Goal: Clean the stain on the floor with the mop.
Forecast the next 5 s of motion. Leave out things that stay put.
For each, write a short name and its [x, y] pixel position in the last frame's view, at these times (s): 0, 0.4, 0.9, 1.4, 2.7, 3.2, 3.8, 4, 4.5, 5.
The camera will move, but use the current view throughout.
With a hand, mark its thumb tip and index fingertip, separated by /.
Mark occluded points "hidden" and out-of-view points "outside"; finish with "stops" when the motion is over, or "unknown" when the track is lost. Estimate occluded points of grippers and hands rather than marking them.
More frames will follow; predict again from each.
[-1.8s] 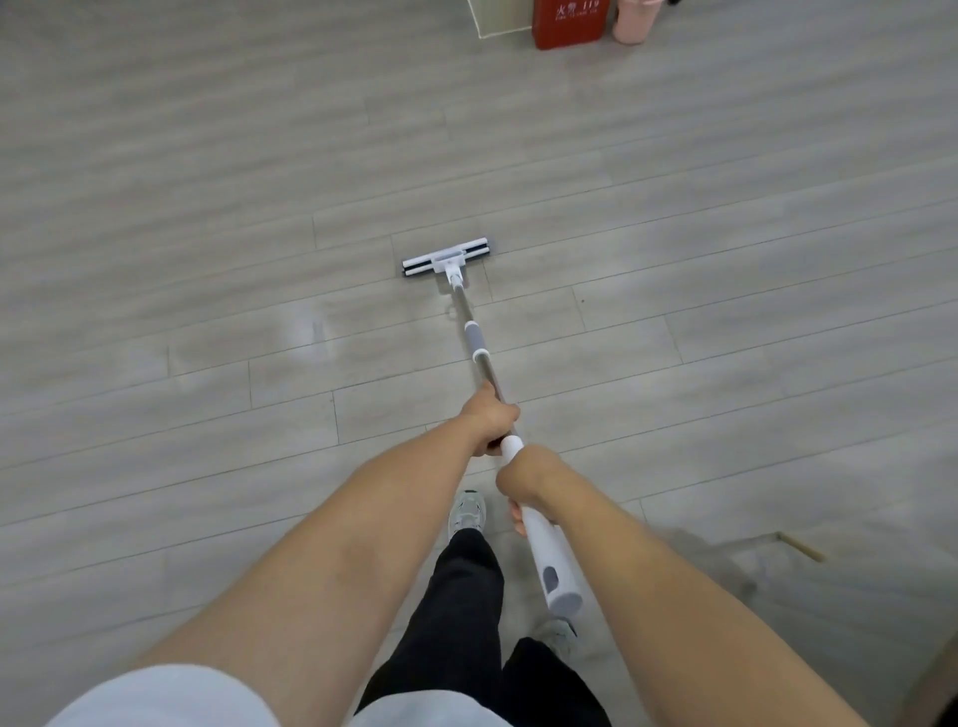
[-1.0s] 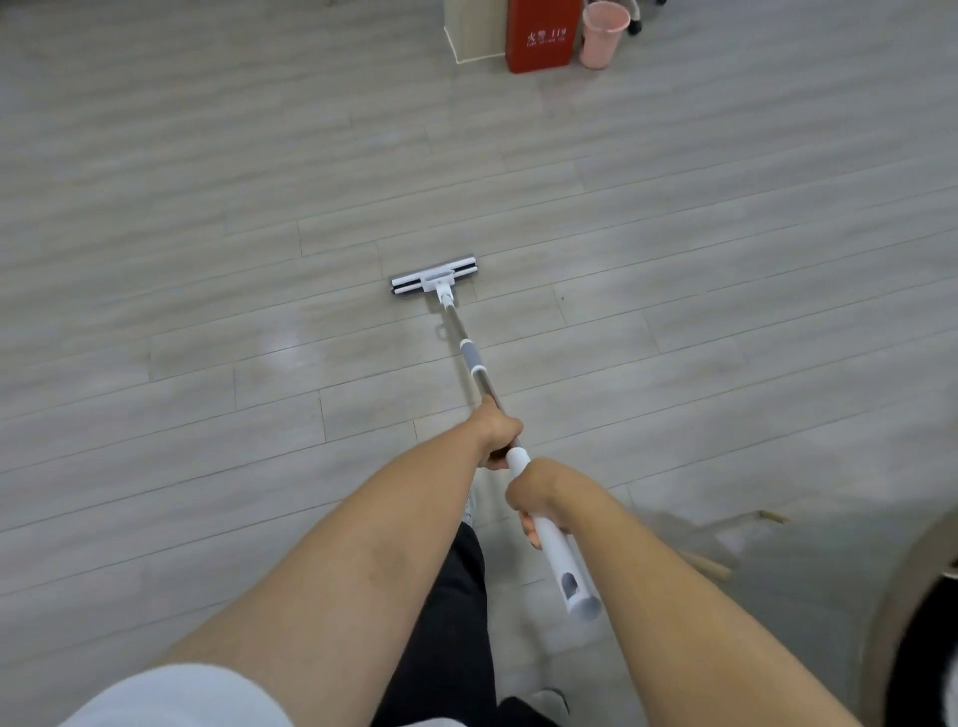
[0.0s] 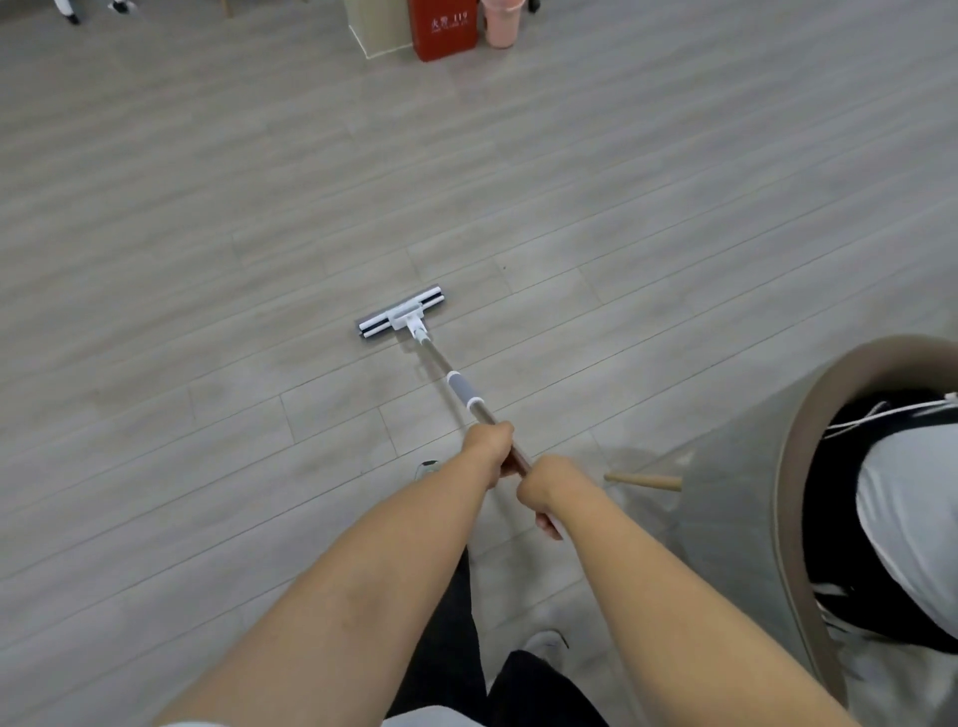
white sponge mop with metal pole: [473, 402] [472, 309] [429, 132] outside outside outside outside outside outside outside
left hand: [508, 430]/[510, 436] [507, 342]/[506, 343] [472, 178]/[471, 180] [492, 38]/[487, 41] outside outside outside outside outside outside
right hand: [544, 489]/[535, 494] [543, 373]/[541, 393] [501, 184]/[507, 195] [541, 11]/[549, 16] outside outside outside outside outside outside

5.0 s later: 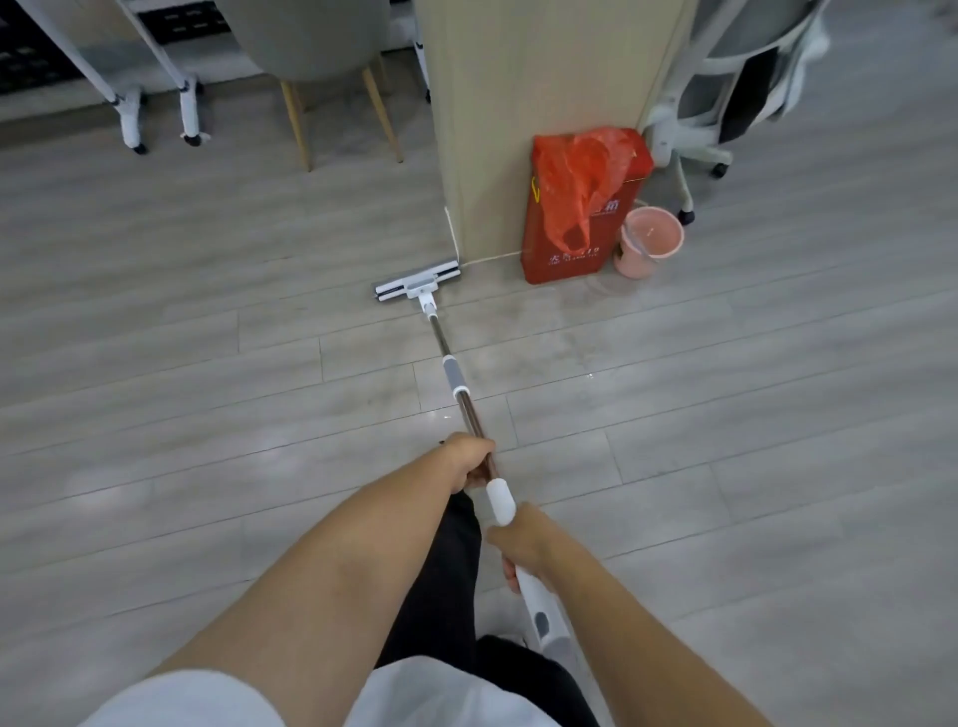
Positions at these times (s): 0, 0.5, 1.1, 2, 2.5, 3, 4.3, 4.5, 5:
white sponge mop with metal pole: [460, 390] [446, 339] [456, 349] [568, 541] [521, 389] [600, 532] [548, 422] [568, 506] outside
left hand: [491, 452]/[491, 456] [473, 402]/[473, 405] [484, 406]/[484, 406] [596, 602]/[589, 590] [540, 445]/[538, 444] [624, 595]/[610, 580] [570, 478]/[555, 466] [593, 563]/[584, 546] outside
right hand: [497, 538]/[503, 539] [468, 452]/[481, 468] [492, 459]/[496, 475] outside [557, 514]/[559, 527] [658, 726]/outside [579, 553]/[583, 578] [612, 663]/[614, 694] outside

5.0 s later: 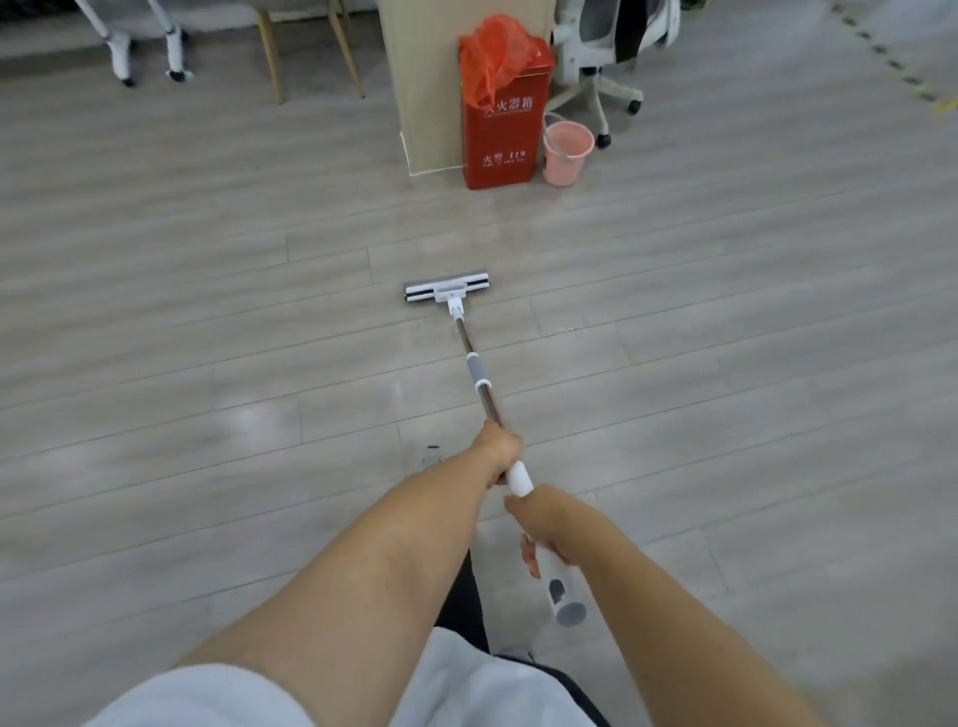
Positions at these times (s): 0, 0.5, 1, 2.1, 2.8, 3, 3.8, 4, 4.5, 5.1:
white sponge mop with metal pole: [482, 384] [478, 371] [437, 271] [529, 534] [436, 360] [433, 354] outside outside [435, 529] [428, 612]
left hand: [513, 441]/[510, 431] [509, 432]/[505, 422] [457, 328]/[451, 320] [566, 598]/[543, 573] [464, 416]/[460, 408] [463, 407]/[459, 398] outside outside [473, 592]/[470, 568] [462, 689]/[462, 641]
right hand: [511, 503]/[523, 527] [511, 497]/[519, 510] [449, 362]/[454, 372] [595, 724]/outside [468, 480]/[473, 490] [466, 469]/[471, 479] outside outside [464, 718]/outside outside

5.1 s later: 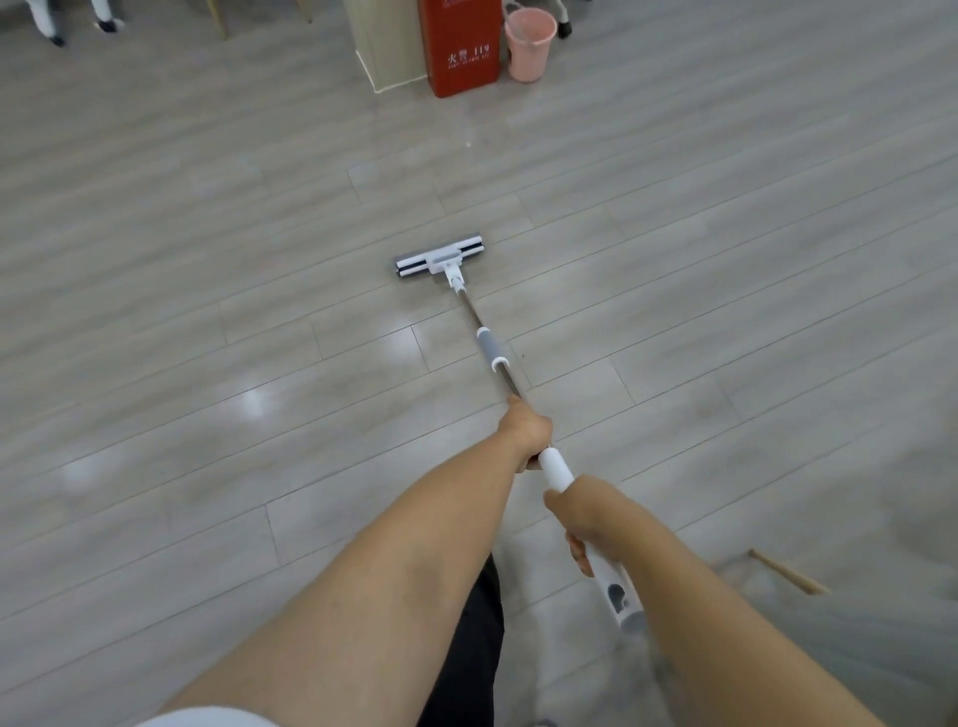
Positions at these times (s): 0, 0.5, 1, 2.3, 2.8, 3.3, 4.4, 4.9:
white sponge mop with metal pole: [498, 363] [535, 635] [495, 568] outside outside outside outside outside
left hand: [539, 428]/[529, 405] [579, 723]/[556, 653] [530, 642]/[501, 579] outside outside outside outside outside
right hand: [560, 498]/[574, 519] outside outside outside outside outside outside outside

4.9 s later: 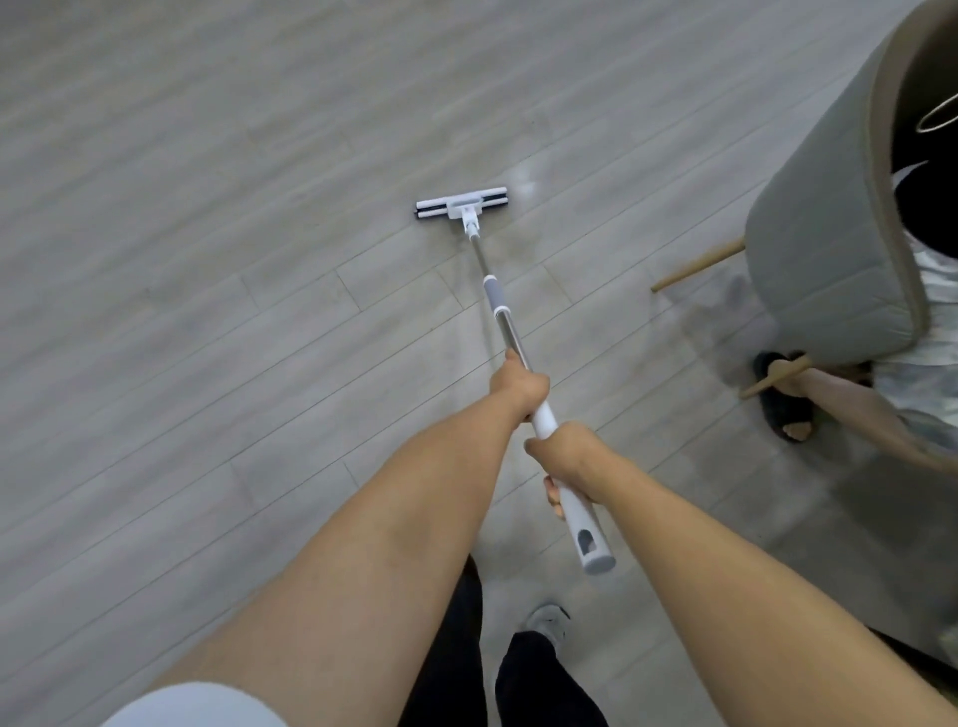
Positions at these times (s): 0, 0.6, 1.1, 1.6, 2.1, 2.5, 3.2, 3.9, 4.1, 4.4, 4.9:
white sponge mop with metal pole: [501, 310] [454, 271] [511, 531] [539, 582] [457, 424] [385, 322] [540, 609] [577, 712] [516, 634] [390, 487] [299, 448]
left hand: [538, 381]/[517, 354] [484, 338]/[463, 307] [572, 599]/[531, 550] [607, 642]/[563, 593] [524, 479]/[478, 444] [441, 377]/[410, 353] [608, 663]/[570, 613] outside/[604, 682] [586, 667]/[552, 622] [460, 529]/[430, 494] [360, 499]/[336, 464]
right hand: [537, 450]/[545, 458] [483, 410]/[482, 409] outside/[619, 725] outside [556, 582]/[564, 570] [457, 450]/[461, 451] outside outside outside [489, 654]/[494, 630] [362, 605]/[371, 590]

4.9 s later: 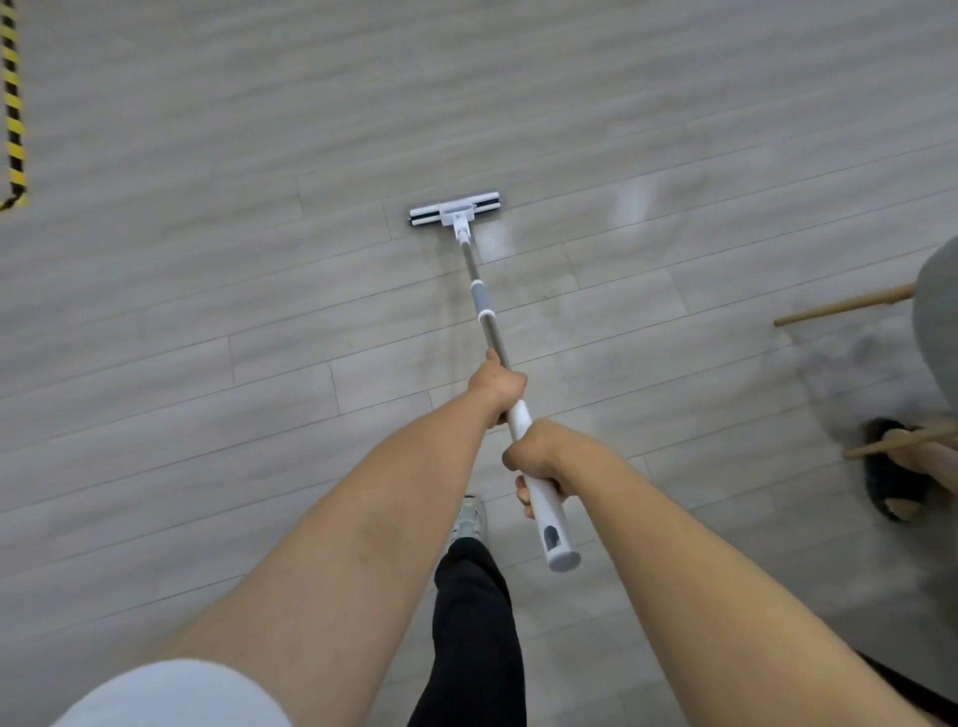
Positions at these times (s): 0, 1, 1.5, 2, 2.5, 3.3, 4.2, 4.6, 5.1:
white sponge mop with metal pole: [486, 313] outside [419, 552] [313, 395] outside outside [126, 545] outside outside
left hand: [518, 382]/[494, 351] outside [477, 625]/[443, 564] [359, 464]/[345, 423] outside outside [183, 607]/[192, 568] outside outside
right hand: [519, 464]/[523, 458] outside outside [327, 567]/[335, 558] outside outside outside outside outside

